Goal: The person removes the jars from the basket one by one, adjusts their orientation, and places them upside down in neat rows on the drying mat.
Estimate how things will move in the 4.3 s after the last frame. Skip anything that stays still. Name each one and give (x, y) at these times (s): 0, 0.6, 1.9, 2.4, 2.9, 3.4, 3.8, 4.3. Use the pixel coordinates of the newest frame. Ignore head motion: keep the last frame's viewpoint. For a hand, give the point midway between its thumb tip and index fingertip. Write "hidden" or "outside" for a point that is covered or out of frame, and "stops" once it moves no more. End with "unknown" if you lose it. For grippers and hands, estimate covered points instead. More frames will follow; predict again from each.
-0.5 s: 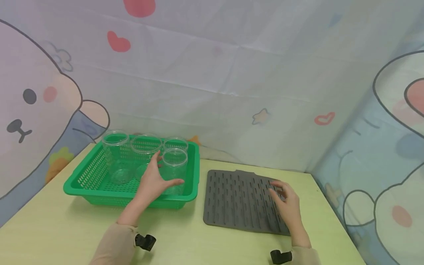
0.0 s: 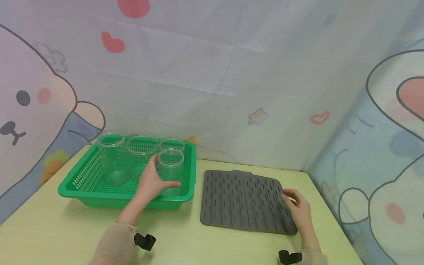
tall clear plastic jar: (170, 174) (170, 174) (168, 171) (164, 165) (170, 156) (172, 162) (175, 164) (181, 167)
left hand: (170, 165) (169, 166) (168, 163) (164, 156) (171, 155) (182, 159) (189, 161) (195, 164)
right hand: (276, 189) (282, 197) (284, 205) (284, 203) (286, 189) (275, 172) (249, 168) (232, 171)

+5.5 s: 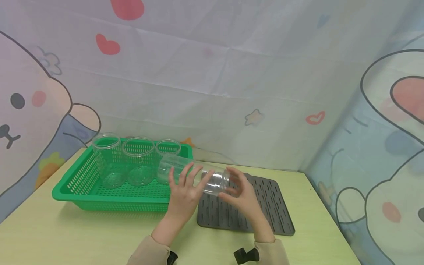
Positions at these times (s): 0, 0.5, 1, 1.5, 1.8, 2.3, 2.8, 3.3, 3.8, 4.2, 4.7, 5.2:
tall clear plastic jar: (194, 175) (206, 169) (214, 165) (204, 164) (198, 165) (196, 164) (196, 166) (197, 164) (207, 153) (213, 157) (214, 162) (217, 164)
left hand: (205, 173) (205, 173) (170, 156) (170, 156) (177, 159) (186, 161) (188, 162) (189, 158) (203, 150) (211, 154) (212, 158) (214, 159)
right hand: (220, 177) (229, 174) (238, 170) (231, 171) (225, 172) (223, 172) (222, 172) (229, 172) (246, 170) stops

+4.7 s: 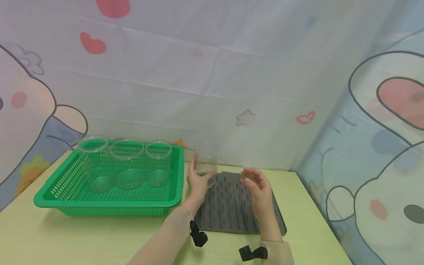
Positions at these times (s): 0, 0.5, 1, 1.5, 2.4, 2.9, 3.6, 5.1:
left hand: (204, 159) (207, 160) (207, 160) (207, 159) (201, 162) (158, 151) (95, 147) (97, 151)

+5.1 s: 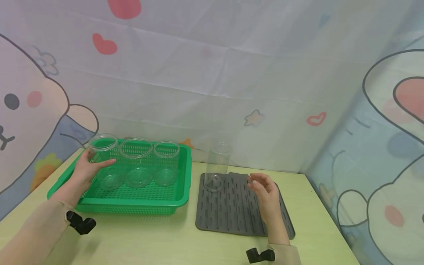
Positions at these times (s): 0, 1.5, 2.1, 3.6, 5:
tall clear plastic jar: (108, 162) (124, 146) (155, 158) (187, 178) (202, 167)
left hand: (107, 150) (128, 143) (168, 157) (201, 178) (175, 160)
right hand: (248, 175) (244, 175) (239, 173) (216, 178) (229, 173)

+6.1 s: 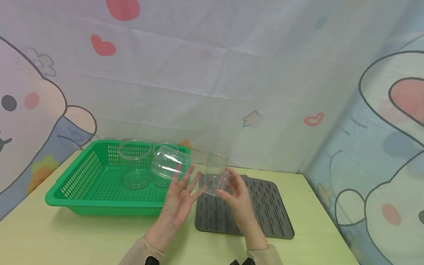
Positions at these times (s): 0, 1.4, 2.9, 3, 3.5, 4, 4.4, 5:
tall clear plastic jar: (190, 172) (194, 165) (248, 165) (247, 166) (246, 169) stops
left hand: (185, 166) (189, 159) (242, 161) (242, 161) (241, 163) (241, 166) stops
right hand: (219, 176) (237, 172) (268, 173) stops

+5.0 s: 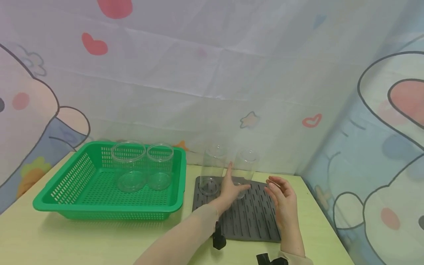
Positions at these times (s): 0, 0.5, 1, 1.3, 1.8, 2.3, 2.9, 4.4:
left hand: (237, 170) (234, 180) (233, 191) (219, 188) (175, 172) (127, 151) (118, 148) (127, 158)
right hand: (265, 177) (262, 177) (262, 178) (260, 178) (262, 178) (268, 180) (276, 183) (273, 185)

